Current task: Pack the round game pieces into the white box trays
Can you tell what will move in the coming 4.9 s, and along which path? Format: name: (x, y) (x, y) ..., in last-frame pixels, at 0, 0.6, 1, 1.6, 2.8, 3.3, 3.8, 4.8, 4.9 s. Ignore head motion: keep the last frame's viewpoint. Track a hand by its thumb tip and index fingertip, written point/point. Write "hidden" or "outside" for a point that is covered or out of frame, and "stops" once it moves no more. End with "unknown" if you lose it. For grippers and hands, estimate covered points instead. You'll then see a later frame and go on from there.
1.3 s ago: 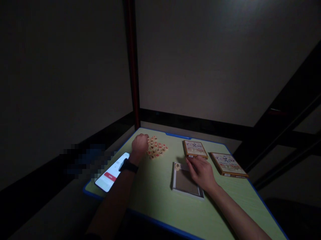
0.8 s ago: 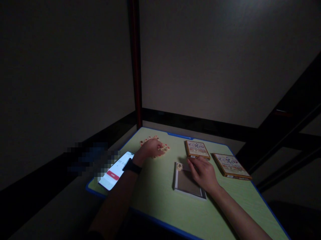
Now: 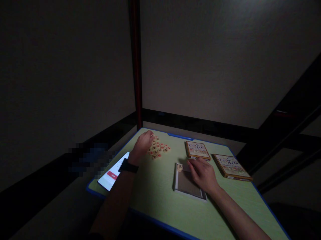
round wooden chess piece: hidden hidden hidden (189, 154) (184, 171) (184, 170) stops
round wooden chess piece: hidden hidden hidden hidden (180, 158) (180, 157) (180, 160) (181, 165) (181, 166)
left hand: (153, 136)/(153, 136) (150, 137)/(151, 136) (150, 139)/(152, 138) (194, 159)/(192, 154) (180, 162)/(183, 156) (180, 161)/(183, 156) unknown
right hand: (189, 163)/(187, 163) (190, 163)/(187, 164) (190, 163)/(187, 164) (189, 163)/(189, 152) (188, 173)/(183, 172) (190, 172)/(183, 170) (190, 168)/(182, 159) (187, 171)/(183, 166) (188, 171)/(184, 166)

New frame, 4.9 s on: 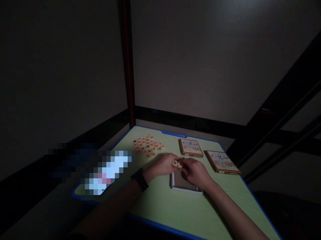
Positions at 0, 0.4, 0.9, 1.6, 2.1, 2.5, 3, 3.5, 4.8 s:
left hand: (176, 167)/(178, 165) (177, 168)/(178, 166) (177, 167)/(178, 166) (171, 159)/(175, 154) (173, 163)/(176, 160) (173, 164)/(177, 162) (172, 162)/(177, 159) (167, 151)/(172, 149) (130, 144)/(136, 142)
right hand: (182, 168)/(178, 164) (182, 168)/(178, 165) (182, 168)/(179, 165) (189, 167)/(183, 161) (186, 169)/(180, 165) (184, 170)/(179, 165) (185, 166)/(182, 163) (191, 160)/(186, 157) (194, 166)/(184, 154)

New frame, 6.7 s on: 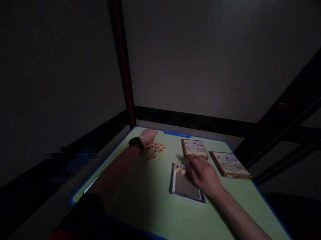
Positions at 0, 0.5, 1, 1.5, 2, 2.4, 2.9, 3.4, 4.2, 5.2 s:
round wooden chess piece: hidden (184, 148) (193, 156) (180, 181) (176, 178) (177, 175) (176, 174) hidden hidden hidden
round wooden chess piece: hidden hidden (179, 148) (174, 153) (174, 155) (175, 156) (179, 163) (179, 172) (177, 172) (176, 172)
left hand: (153, 138)/(154, 137) (184, 150)/(187, 146) (179, 152)/(181, 146) (175, 157)/(177, 150) (174, 160)/(175, 155) (174, 160)/(176, 155) (178, 168)/(181, 163) (174, 178)/(182, 167) (173, 163)/(178, 166) (168, 157)/(173, 158)
right hand: (192, 166)/(185, 159) (193, 155)/(191, 148) (195, 156)/(193, 152) (178, 178)/(173, 181) (179, 180)/(171, 177) (178, 177)/(174, 175) (186, 169)/(178, 159) (182, 176)/(176, 171) (178, 178)/(173, 169) (182, 178)/(173, 168)

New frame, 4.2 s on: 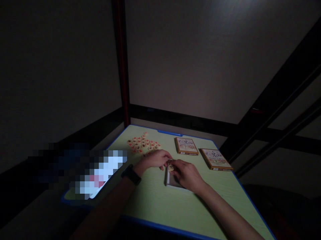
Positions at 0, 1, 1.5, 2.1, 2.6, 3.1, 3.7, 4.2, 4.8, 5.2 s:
left hand: (167, 159)/(172, 162) (163, 154)/(167, 155) (161, 148)/(165, 153) (131, 143)/(135, 146) (132, 145)/(139, 145) (129, 142)/(135, 139) (133, 146)/(137, 145) (142, 146)/(144, 145) stops
right hand: (173, 172)/(168, 164) (176, 172)/(168, 163) (186, 156)/(182, 153) (184, 160)/(179, 156) (183, 160)/(179, 159) stops

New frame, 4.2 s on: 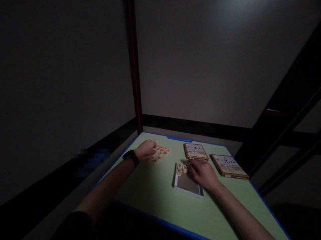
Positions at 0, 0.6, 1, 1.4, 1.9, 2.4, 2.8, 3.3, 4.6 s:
round wooden chess piece: hidden hidden hidden hidden (187, 163) (190, 160) (189, 160) hidden (184, 175)
left hand: (153, 151)/(154, 150) (154, 152)/(154, 151) (154, 153)/(154, 150) (162, 149)/(161, 149) (189, 166)/(189, 165) (148, 143)/(149, 145) (140, 147)/(143, 148) (141, 150)/(141, 150) (178, 159)/(180, 156)
right hand: (191, 165)/(187, 165) (191, 166)/(187, 166) (191, 166)/(187, 166) (191, 164)/(187, 163) (188, 164)/(188, 158) stops

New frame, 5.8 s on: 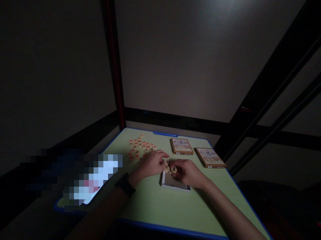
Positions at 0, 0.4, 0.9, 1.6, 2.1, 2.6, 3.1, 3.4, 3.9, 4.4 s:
left hand: (163, 162)/(169, 159) (163, 162)/(168, 162) (163, 162)/(168, 162) (163, 161)/(169, 162) (155, 155)/(160, 154) (138, 161)/(141, 160) (138, 153)/(138, 155) (136, 150)/(137, 150) (135, 151)/(137, 151) (170, 157)/(175, 154)
right hand: (177, 174)/(173, 174) (175, 174)/(170, 168) (174, 175)/(172, 164) (171, 175)/(170, 165) (174, 168)/(174, 163) (180, 155)/(179, 157) (179, 156)/(178, 158) (179, 157)/(178, 159) (179, 157)/(178, 160) (173, 159)/(172, 151)

